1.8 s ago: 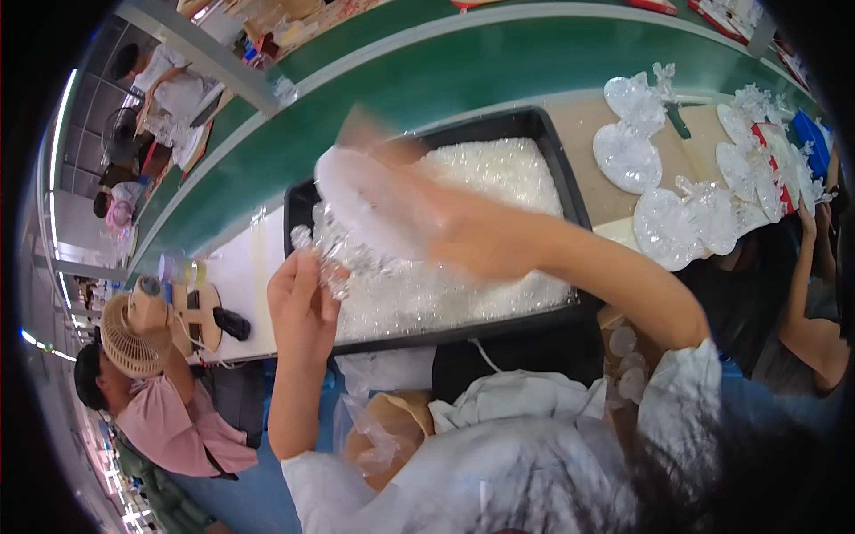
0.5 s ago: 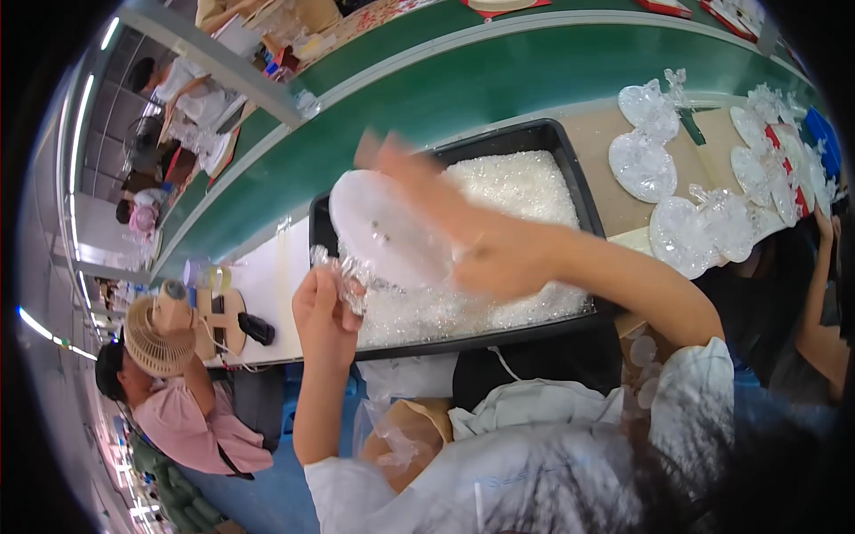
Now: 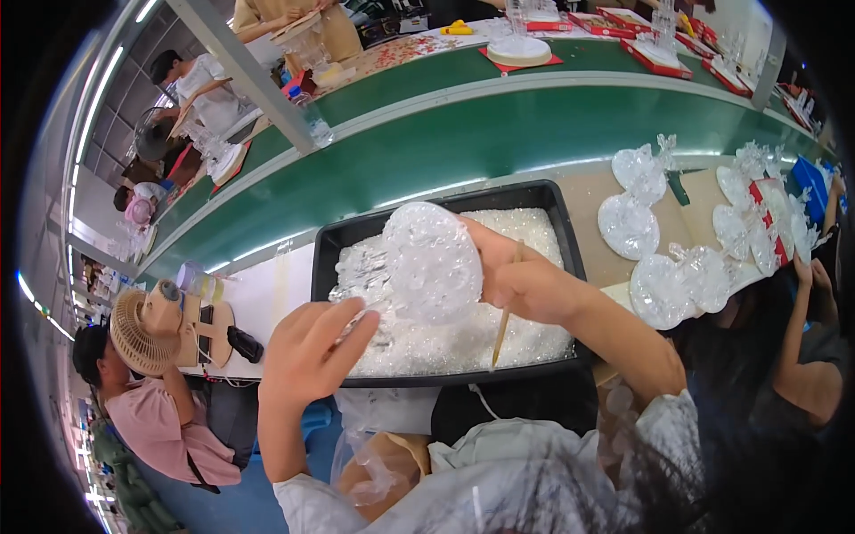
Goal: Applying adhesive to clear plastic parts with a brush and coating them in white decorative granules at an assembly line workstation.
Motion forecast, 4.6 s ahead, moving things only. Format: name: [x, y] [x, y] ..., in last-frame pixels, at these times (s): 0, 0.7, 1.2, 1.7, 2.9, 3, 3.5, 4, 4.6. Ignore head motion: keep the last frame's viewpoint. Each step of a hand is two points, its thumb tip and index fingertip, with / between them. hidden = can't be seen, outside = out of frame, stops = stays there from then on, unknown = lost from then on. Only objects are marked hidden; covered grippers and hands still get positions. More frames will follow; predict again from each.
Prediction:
clear plastic cross ornament on round base: [419, 264] [435, 240] [408, 275] [378, 244] [386, 250] [413, 275] [408, 266] stops
small wooden-handled brush: [502, 328] [529, 319] [529, 329] [489, 344] [477, 354] [475, 363] [479, 352] stops
left hand: [351, 326]/[359, 312] [356, 210]/[350, 191] [377, 232]/[368, 228] [380, 239]/[373, 233] [387, 240]/[382, 235] [384, 244]/[379, 238] [360, 251]/[353, 233] [359, 244]/[350, 232] [352, 245]/[341, 232]
right hand: [489, 291]/[430, 211] [524, 291]/[484, 216] [558, 326]/[545, 320] [492, 358]/[494, 352] [472, 370]/[461, 354] [477, 387]/[471, 369] [465, 369]/[469, 351] [457, 393]/[469, 369] [456, 386]/[468, 364]

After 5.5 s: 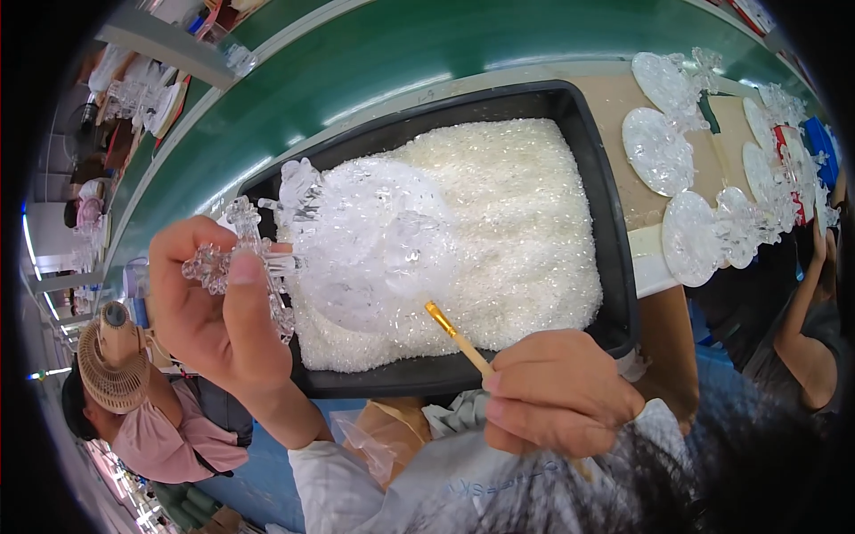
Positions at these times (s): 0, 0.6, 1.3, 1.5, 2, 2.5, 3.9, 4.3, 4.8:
clear plastic cross ornament on round base: [354, 246] [354, 240] [354, 257] [356, 257] [358, 256] [345, 263] [364, 285] [356, 290] [362, 292]
small wooden-handled brush: [506, 388] [502, 376] [501, 390] [492, 396] [506, 390] [531, 360] [466, 376] [481, 381] [474, 378]
left hand: [233, 250]/[214, 231] [221, 255]/[211, 239] [189, 281]/[181, 244] [197, 288]/[178, 253] [208, 301]/[193, 267] [277, 286]/[266, 260] [312, 308]/[304, 276] [288, 289]/[267, 255] [289, 286]/[273, 255]
right hand: [483, 411]/[500, 397] [484, 398]/[498, 385] [504, 421]/[512, 419] [490, 426]/[508, 425] [514, 431]/[522, 428] [524, 383]/[537, 374] [455, 401]/[464, 387] [466, 410]/[481, 390] [464, 404]/[478, 390]

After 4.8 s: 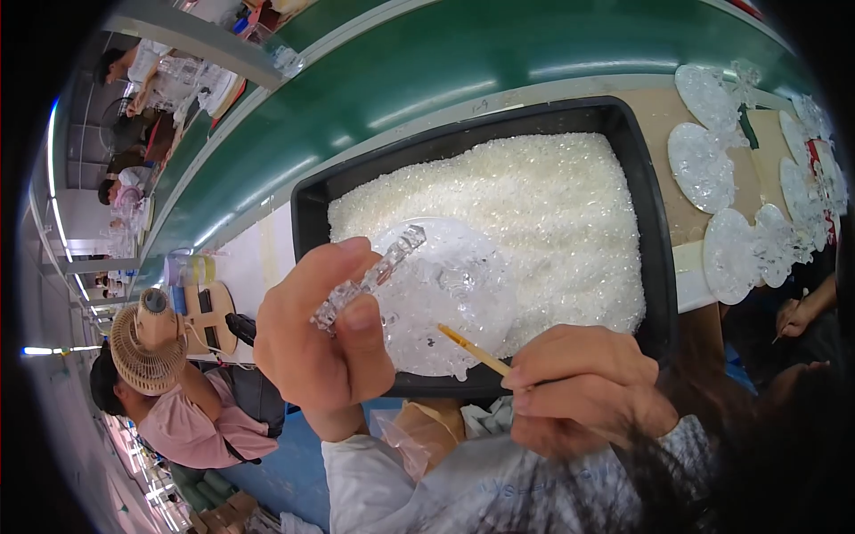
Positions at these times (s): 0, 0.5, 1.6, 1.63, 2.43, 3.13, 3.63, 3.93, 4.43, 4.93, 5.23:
clear plastic cross ornament on round base: [430, 294] [432, 293] [427, 303] [424, 303] [427, 308] [424, 336] [420, 335] [430, 332] [420, 342] stops
small wooden-handled brush: [529, 382] [559, 374] [538, 364] [537, 365] [535, 362] [603, 348] [600, 366] [600, 362] [603, 362] [614, 381] [587, 386]
left hand: [358, 284]/[343, 253] [352, 287]/[341, 253] [367, 286]/[354, 251] [369, 284]/[356, 248] [378, 279]/[369, 242] [357, 336]/[349, 306] [365, 318]/[359, 289] [394, 321]/[386, 298] [365, 338]/[361, 321] [360, 377]/[337, 350] [361, 367]/[329, 367]
right hand: [517, 406]/[533, 393] [525, 401]/[545, 386] [516, 379]/[531, 380] [516, 380]/[531, 380] [523, 364]/[530, 371] [582, 361]/[581, 348] [570, 376]/[581, 368] [566, 369]/[573, 360] [579, 367]/[583, 356] [594, 396]/[597, 384] [573, 410]/[587, 403]

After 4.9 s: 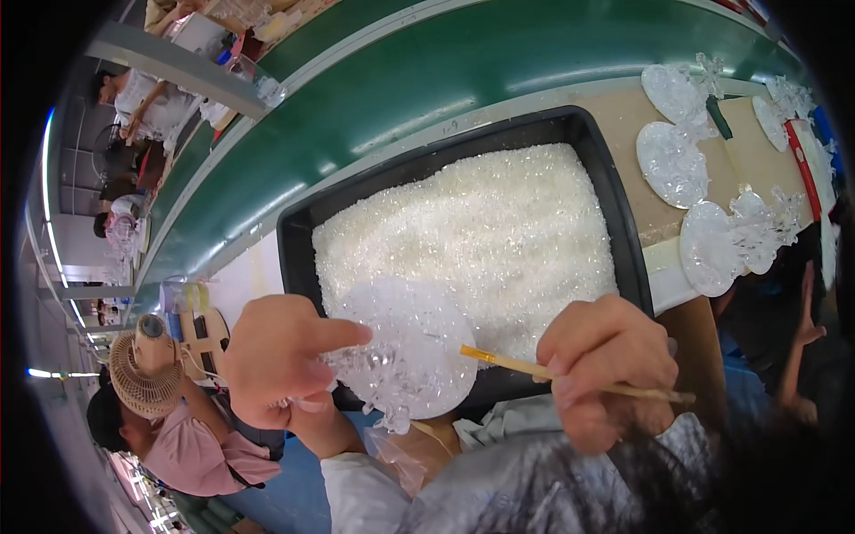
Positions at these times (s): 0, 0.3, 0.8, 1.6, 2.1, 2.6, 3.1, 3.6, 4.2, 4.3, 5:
clear plastic cross ornament on round base: [391, 351] [391, 355] [399, 338] [362, 313] [370, 313] [369, 313] [367, 314] [367, 311] [367, 313] [366, 312] [357, 306]
small wooden-handled brush: [577, 380] [550, 387] [580, 379] [556, 386] [556, 378] [550, 381] [546, 390] [555, 381] [547, 390] [541, 390] [511, 390]
left hand: [333, 386]/[311, 361] [338, 380]/[304, 376] [315, 352]/[307, 356] [262, 299]/[258, 256] [254, 302]/[253, 261] [253, 296]/[253, 256] [254, 298]/[255, 260] [254, 299]/[251, 258] [258, 303]/[254, 261] [256, 303]/[253, 261] [270, 329]/[249, 297]
right hand: [557, 396]/[561, 385] [537, 411]/[551, 404] [558, 435]/[588, 397] [544, 395]/[557, 390] [537, 396]/[547, 389] [537, 401]/[547, 396] [535, 401]/[542, 397] [527, 405]/[544, 397] [531, 405]/[540, 399] [527, 405]/[537, 401] [494, 422]/[511, 411]

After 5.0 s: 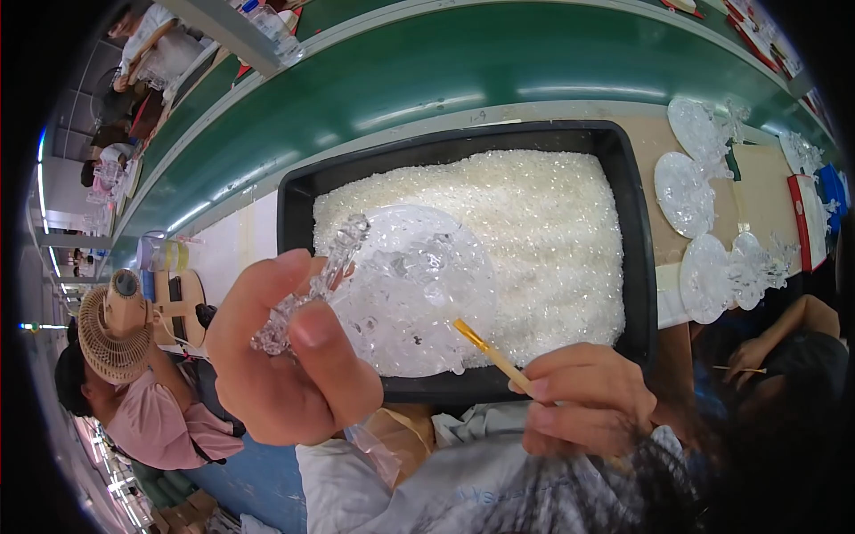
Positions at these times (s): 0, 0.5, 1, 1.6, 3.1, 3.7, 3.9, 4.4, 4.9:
clear plastic cross ornament on round base: [398, 288] [399, 286] [401, 296] [409, 298] [418, 314] [421, 316] [427, 316] [432, 316] [430, 330]
small wooden-handled brush: [534, 391] [541, 381] [537, 388] [539, 381] [554, 389] [599, 390] [577, 392] [571, 395] [567, 399]
left hand: [290, 305]/[262, 262] [291, 309]/[262, 261] [312, 316]/[278, 273] [324, 303]/[294, 264] [331, 312]/[318, 271] [317, 336]/[307, 292] [305, 345]/[291, 294] [297, 361]/[264, 301] [307, 383]/[283, 341]
right hand: [509, 422]/[538, 412] [511, 420]/[531, 399] [505, 411]/[529, 399] [510, 399]/[533, 392] [533, 393]/[547, 389] [585, 426]/[610, 417] [559, 434]/[586, 413] [566, 436]/[584, 420] [559, 440]/[585, 427]

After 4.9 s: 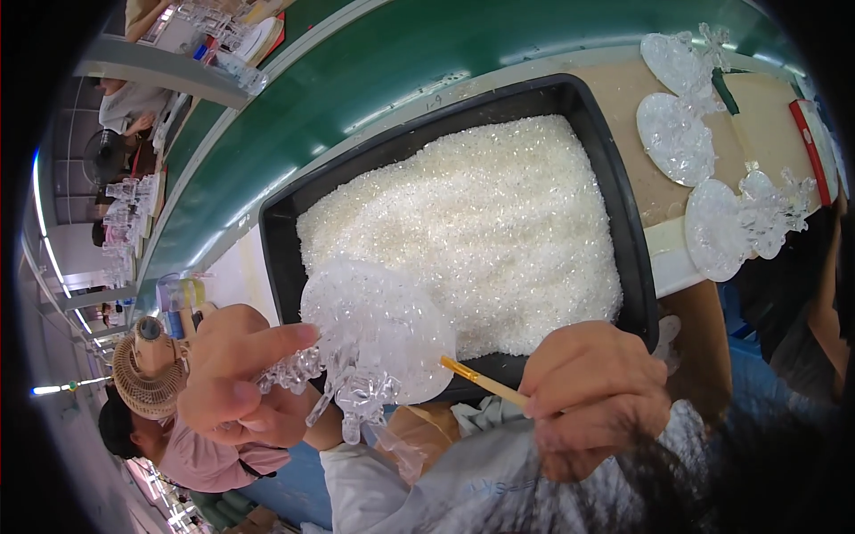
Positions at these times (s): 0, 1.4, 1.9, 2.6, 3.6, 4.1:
clear plastic cross ornament on round base: [363, 344] [334, 296] [339, 90] outside stops
small wooden-handled brush: [526, 402] [629, 386] [563, 346] [502, 246] [514, 244] [506, 249]
left hand: [269, 401]/[239, 371] [205, 230]/[212, 214] [299, 78]/[288, 67] [539, 383]/[575, 385] [534, 383]/[581, 379] [529, 397]/[582, 397]
right hand: [518, 446]/[549, 432] [626, 413]/[636, 404] [548, 352]/[555, 361] [518, 347]/[491, 307] [528, 345]/[502, 314] [518, 350]/[490, 308]

